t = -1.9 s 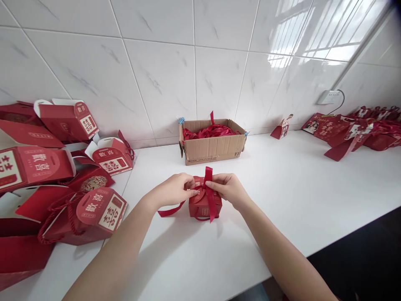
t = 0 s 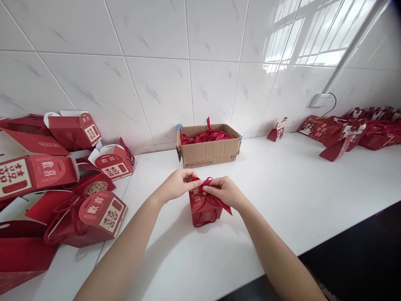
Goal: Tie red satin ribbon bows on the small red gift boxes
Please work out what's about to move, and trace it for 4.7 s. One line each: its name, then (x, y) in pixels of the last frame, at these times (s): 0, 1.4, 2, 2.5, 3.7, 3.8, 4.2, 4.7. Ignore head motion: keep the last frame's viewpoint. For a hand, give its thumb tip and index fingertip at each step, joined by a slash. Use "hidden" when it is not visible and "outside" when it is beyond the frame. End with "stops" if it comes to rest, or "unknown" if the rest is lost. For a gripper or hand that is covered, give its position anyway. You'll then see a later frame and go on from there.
left hand: (204, 181)/(198, 187) (204, 192)/(206, 185) (205, 184)/(207, 178) (202, 186)/(197, 189) (201, 185)/(201, 188) (201, 185)/(200, 188) (199, 185)/(197, 185) (201, 188)/(200, 182)
right hand: (203, 187)/(203, 194) (204, 187)/(203, 189) (207, 184)/(205, 189) (208, 182)/(206, 190) (205, 185)/(205, 190) (204, 187)/(205, 190) (204, 188)/(207, 190) (212, 176)/(211, 182)

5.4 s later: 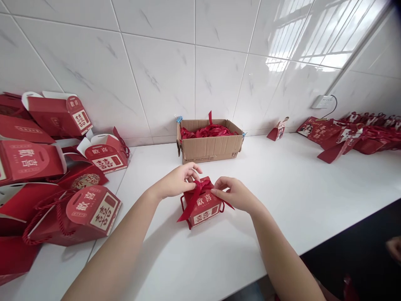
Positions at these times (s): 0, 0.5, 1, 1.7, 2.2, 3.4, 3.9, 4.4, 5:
red satin ribbon: (200, 187) (201, 187) (202, 186) (199, 187) (196, 192) (200, 188) (199, 191) (196, 192) (194, 193)
left hand: (198, 186)/(201, 176) (200, 188)/(201, 177) (201, 182)/(200, 177) (198, 184)/(201, 176) (198, 185)/(201, 175) (198, 184)/(199, 184) (197, 187)/(199, 187) (198, 185)/(198, 184) (193, 187)/(197, 180)
right hand: (212, 189)/(215, 192) (212, 190)/(218, 190) (211, 176)/(216, 189) (203, 184)/(205, 180) (202, 194)/(197, 193) (210, 178)/(214, 176) (211, 194)/(210, 196) (201, 193)/(202, 195) (202, 195)/(201, 196)

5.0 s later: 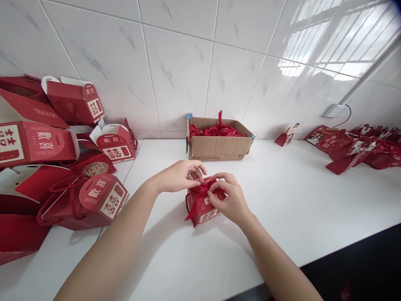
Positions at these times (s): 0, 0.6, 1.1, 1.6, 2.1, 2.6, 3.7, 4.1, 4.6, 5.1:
small red gift box with cord handles: (204, 203) (208, 201) (208, 200) (208, 197) (209, 196) (210, 196) (206, 204) stops
red satin ribbon: (203, 190) (207, 186) (208, 186) (209, 186) (210, 185) (213, 185) (211, 193) (213, 192) stops
left hand: (203, 184)/(207, 178) (203, 184)/(208, 178) (200, 183)/(204, 177) (196, 180)/(197, 178) (194, 179)/(194, 177) (201, 191)/(204, 190) (206, 192)/(214, 195) (206, 193)/(211, 197) (209, 192)/(211, 195) (214, 190)/(214, 193)
right hand: (211, 193)/(210, 194) (219, 182)/(220, 184) (227, 184)/(226, 186) (230, 188)/(231, 191) (232, 187)/(234, 190) (230, 184)/(226, 175) (217, 201)/(212, 204) (218, 203)/(212, 209) (219, 207)/(214, 210) (220, 206)/(214, 211)

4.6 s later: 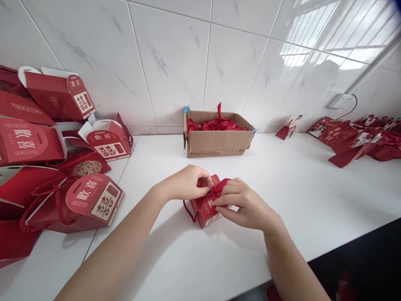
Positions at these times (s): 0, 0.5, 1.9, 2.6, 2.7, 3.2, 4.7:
small red gift box with cord handles: (207, 204) (207, 205) (207, 215) (210, 213) (210, 214) (210, 213) (211, 209)
red satin ribbon: (214, 191) (215, 191) (219, 199) (219, 199) (217, 198) (218, 198) (213, 199)
left hand: (208, 191)/(211, 194) (214, 189)/(213, 192) (203, 200)/(208, 208) (205, 199)/(212, 204) (205, 197)/(215, 196) (208, 195)/(215, 198) (201, 193)/(206, 188)
right hand: (219, 206)/(213, 210) (220, 206)/(214, 211) (226, 221)/(221, 225) (232, 225)/(225, 228) (250, 224)/(254, 218) (244, 193)/(243, 210) (260, 186)/(250, 185)

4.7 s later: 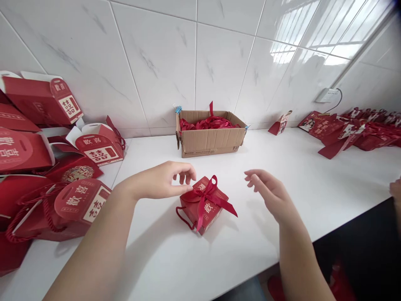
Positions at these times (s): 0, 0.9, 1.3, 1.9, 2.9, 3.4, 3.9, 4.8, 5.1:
small red gift box with cord handles: (204, 207) (204, 209) (207, 207) (208, 198) (246, 167) (268, 157) (279, 154) stops
red satin ribbon: (206, 196) (206, 196) (206, 196) (206, 196) (248, 155) (272, 148) (283, 145) stops
left hand: (193, 191)/(199, 186) (183, 193)/(183, 196) (186, 187)/(193, 186) (193, 177)/(193, 179) (167, 202)/(166, 202) (169, 202)/(169, 193) (167, 184)/(166, 179) (170, 168)/(169, 171) (170, 168)/(170, 172)
right hand: (251, 180)/(242, 180) (225, 223)/(204, 174) (229, 205)/(215, 182) (228, 180)/(225, 178) (248, 173)/(258, 149) (254, 164)/(258, 160) (249, 151)/(258, 142) (208, 116)/(209, 116) (209, 119)/(213, 122)

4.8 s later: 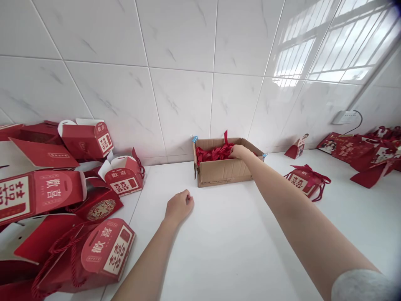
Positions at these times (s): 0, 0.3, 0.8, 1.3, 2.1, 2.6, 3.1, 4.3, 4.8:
red satin ribbon: hidden (230, 146) (242, 95) (251, 191) (249, 221) (245, 209) (245, 209) (246, 201) (248, 211)
small red gift box with cord handles: (93, 255) (93, 255) (93, 255) (93, 255) (115, 254) (232, 251) (235, 260) (221, 249) (199, 225)
left hand: (190, 198)/(189, 202) (190, 199)/(189, 203) (191, 198)/(189, 202) (197, 219)/(196, 219) (125, 251)/(71, 233) (228, 280)/(211, 237) (227, 296)/(204, 231) (215, 264)/(188, 213) (205, 245)/(175, 209)
right hand: (226, 145)/(227, 144) (227, 147)/(231, 150) (255, 102)/(246, 102) (285, 164)/(275, 172) (268, 189)/(259, 188) (254, 201)/(262, 195) (247, 228)/(243, 208) (248, 218)/(235, 210) (245, 220)/(246, 226)

